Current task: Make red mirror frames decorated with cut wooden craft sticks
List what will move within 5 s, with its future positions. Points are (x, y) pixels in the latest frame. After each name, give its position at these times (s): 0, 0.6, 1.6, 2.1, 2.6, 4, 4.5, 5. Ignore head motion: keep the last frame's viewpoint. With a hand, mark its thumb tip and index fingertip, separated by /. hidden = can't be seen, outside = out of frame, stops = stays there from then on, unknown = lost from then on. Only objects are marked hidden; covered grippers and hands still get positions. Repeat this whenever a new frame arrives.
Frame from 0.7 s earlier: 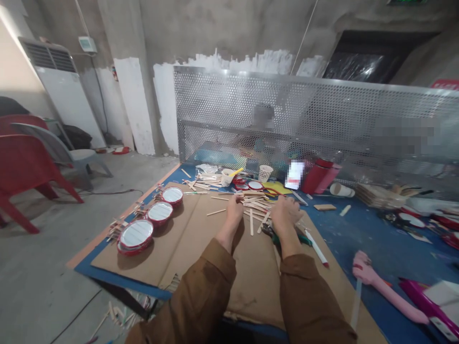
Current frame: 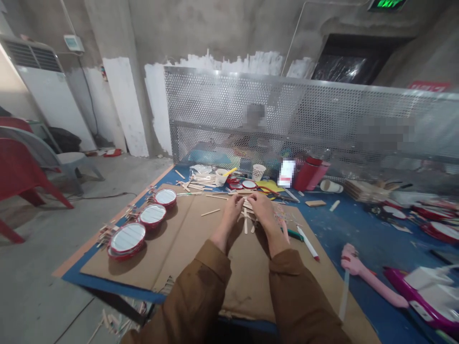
small round mirror with red rim: (235, 183) (235, 183) (231, 184) (237, 201) (240, 219) (247, 227) (248, 232) (240, 215)
bundle of cut wooden craft sticks: (243, 196) (239, 202) (225, 201) (232, 204) hidden (251, 213) (257, 217) hidden
left hand: (241, 200)/(243, 200) (240, 203)/(242, 206) (230, 197)/(231, 199) (232, 199)/(231, 203) (243, 208)/(241, 209) (253, 214)/(249, 218) (258, 217)/(251, 221) (235, 202)/(237, 203)
right hand: (250, 199)/(247, 202) (242, 206)/(240, 211) (236, 188)/(235, 188) (242, 207)/(241, 209) (241, 224)/(238, 226) (250, 213)/(255, 219) (258, 206)/(261, 214) (245, 222)/(245, 219)

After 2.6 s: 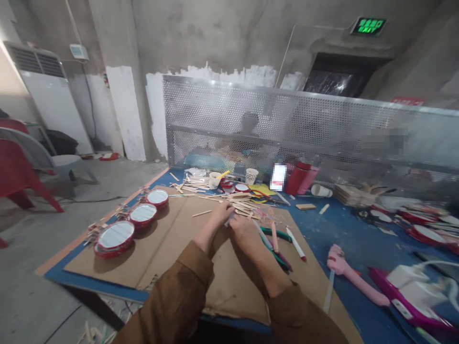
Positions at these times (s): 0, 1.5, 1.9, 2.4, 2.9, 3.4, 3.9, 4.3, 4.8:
small round mirror with red rim: (230, 219) (236, 227) (237, 231) (230, 215) (228, 214) (229, 214) (238, 219) (244, 231) (243, 232)
left hand: (234, 209)/(232, 210) (244, 215)/(239, 219) (248, 217)/(242, 222) (227, 203)/(229, 204) (223, 195)/(228, 199) (228, 195)/(235, 209) (240, 209)/(240, 209) (252, 222)/(248, 216) (250, 224)/(245, 222)
right hand: (232, 224)/(229, 227) (241, 213)/(244, 219) (248, 206)/(251, 214) (235, 222)/(235, 219) (256, 204)/(257, 207) (254, 203)/(256, 206) unknown

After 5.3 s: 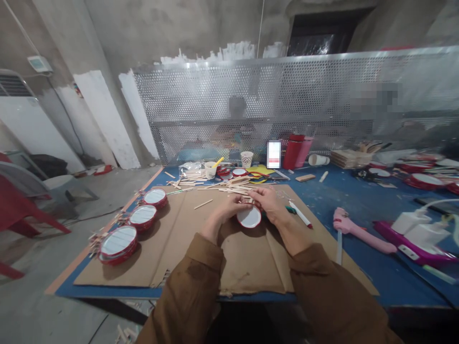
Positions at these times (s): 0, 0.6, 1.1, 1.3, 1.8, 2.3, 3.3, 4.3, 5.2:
small round mirror with red rim: (249, 217) (249, 206) (246, 203) (246, 202) (242, 202) (242, 199) (236, 195) (242, 202) (241, 204)
bundle of cut wooden craft sticks: (247, 200) hidden hidden hidden hidden hidden hidden (243, 213) hidden
left hand: (254, 206)/(246, 205) (249, 195)/(246, 199) (243, 192)/(241, 195) (239, 191)/(239, 193) (239, 190)/(237, 193) (239, 191)/(236, 197) (230, 187)/(228, 195) (242, 190)/(238, 196) (240, 192)/(238, 195)
right hand: (247, 192)/(249, 196) (251, 189)/(253, 191) (250, 189)/(252, 197) (249, 191)/(250, 200) (245, 197)/(247, 204) (243, 202)/(242, 204) (234, 201)/(236, 205) (246, 192)/(243, 189) (246, 187)/(242, 195)

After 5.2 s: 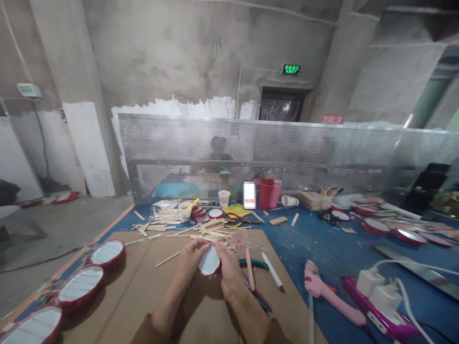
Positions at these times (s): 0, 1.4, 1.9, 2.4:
small round mirror with red rim: (209, 261) (212, 267) stops

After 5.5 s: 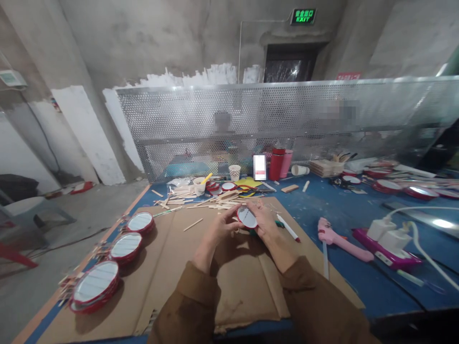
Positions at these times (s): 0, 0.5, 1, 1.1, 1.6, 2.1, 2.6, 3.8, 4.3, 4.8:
small round mirror with red rim: (247, 217) (246, 219) (245, 220) (247, 219) (238, 223) (238, 224) stops
left hand: (245, 227)/(244, 204) (240, 222)/(241, 207) (239, 219)/(240, 206) (239, 217)/(239, 204) (237, 214)/(236, 215) (233, 219)/(233, 215) (234, 218)/(235, 214) (241, 213)/(239, 213) (240, 213)/(238, 213) (238, 212)/(234, 216)

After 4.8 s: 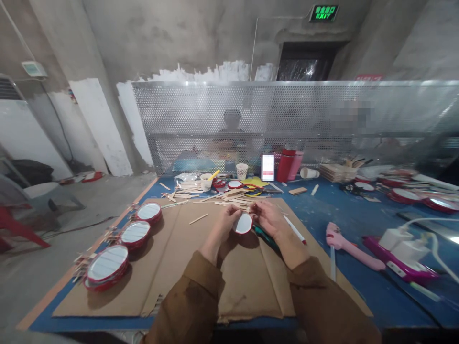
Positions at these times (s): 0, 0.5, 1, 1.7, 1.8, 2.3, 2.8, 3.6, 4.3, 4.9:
small round mirror with red rim: (243, 224) (232, 214) (228, 210) (231, 211) (236, 215) (240, 209) (235, 212) (236, 213) (248, 203) (246, 205)
left hand: (245, 210)/(240, 213) (225, 205)/(226, 207) (220, 203)/(221, 204) (228, 199)/(228, 201) (236, 202)/(236, 203) (242, 207)/(237, 196) (237, 206)/(238, 203) (238, 204)/(237, 199) (241, 207)/(240, 200) (240, 210)/(243, 199)
right hand: (252, 199)/(253, 206) (237, 217)/(239, 221) (229, 220)/(233, 221) (236, 208)/(234, 205) (238, 208)/(235, 207) (244, 206)/(243, 204) (239, 210)/(240, 212) (239, 209)/(240, 210) (250, 203)/(254, 203) (247, 205)/(247, 203)

